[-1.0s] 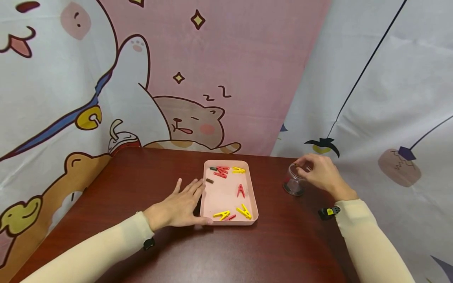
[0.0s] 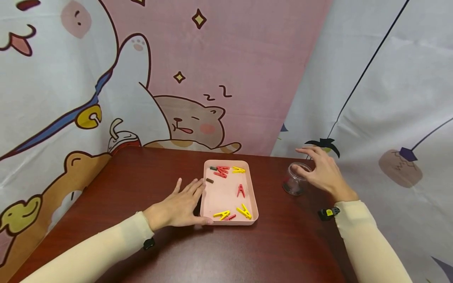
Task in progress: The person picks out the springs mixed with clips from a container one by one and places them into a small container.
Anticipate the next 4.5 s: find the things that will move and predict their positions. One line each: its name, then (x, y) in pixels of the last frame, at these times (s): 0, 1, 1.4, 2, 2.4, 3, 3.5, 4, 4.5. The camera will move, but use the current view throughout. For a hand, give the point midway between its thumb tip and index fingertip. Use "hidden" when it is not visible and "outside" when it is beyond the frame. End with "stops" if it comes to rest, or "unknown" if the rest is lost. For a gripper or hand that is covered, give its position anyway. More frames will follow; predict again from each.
right hand: (300, 160) (273, 162) (259, 163) (245, 165) (239, 167) (230, 171) (221, 175) (218, 178) (216, 180)

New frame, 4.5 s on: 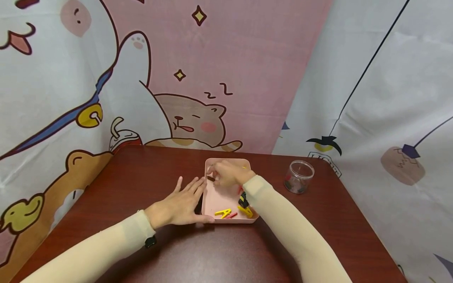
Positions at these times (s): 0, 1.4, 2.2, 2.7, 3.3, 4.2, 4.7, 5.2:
small brown spring: (211, 178) (210, 181) (213, 182) (216, 181) (222, 181) (235, 179) (241, 178) (249, 176)
right hand: (217, 179) (216, 183) (219, 184) (222, 182) (226, 182) (240, 182) (247, 182) (254, 179)

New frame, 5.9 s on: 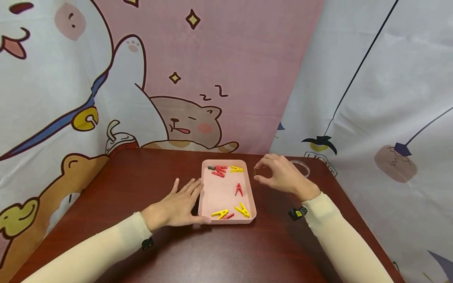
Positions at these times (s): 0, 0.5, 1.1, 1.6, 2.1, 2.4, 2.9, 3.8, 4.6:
small brown spring: (255, 172) (263, 170) (270, 169) (277, 169) (286, 168) (288, 168) (295, 167) hidden hidden
right hand: (260, 175) (268, 173) (275, 171) (283, 172) (291, 172) (294, 171) (302, 169) (305, 163) (300, 161)

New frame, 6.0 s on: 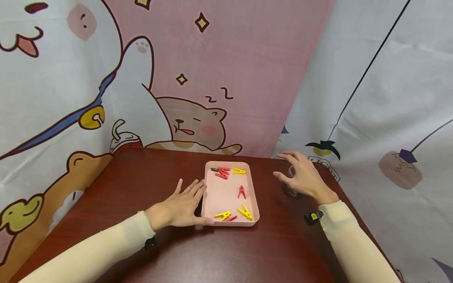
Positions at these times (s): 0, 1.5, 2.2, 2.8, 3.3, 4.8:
right hand: (281, 165) (257, 164) (245, 164) (234, 165) (226, 167) (217, 174)

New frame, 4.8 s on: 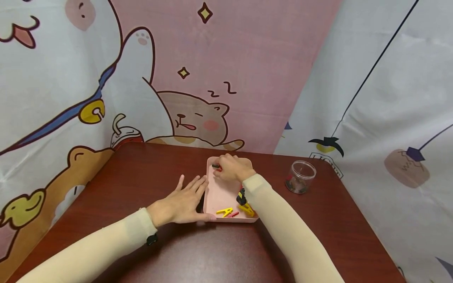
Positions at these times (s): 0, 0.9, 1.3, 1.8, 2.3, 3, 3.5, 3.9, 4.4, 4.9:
small dark green spring: (215, 166) (217, 175) (216, 181) (213, 180) (211, 179) (210, 179) (214, 176) (219, 173) (227, 172) (232, 174)
right hand: (219, 170) (220, 176) (221, 182) (222, 182) (218, 181) (216, 180) (219, 178) (224, 176) (232, 176) (237, 177)

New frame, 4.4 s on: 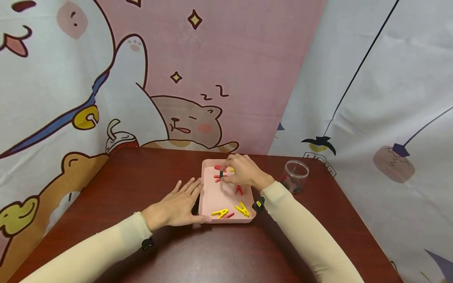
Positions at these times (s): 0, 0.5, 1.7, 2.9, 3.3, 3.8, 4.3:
small dark green spring: (221, 174) (226, 175) (242, 174) (268, 168) (275, 166) (283, 165) (289, 164)
right hand: (226, 177) (231, 178) (247, 176) (273, 170) (280, 169) (288, 167) (294, 166)

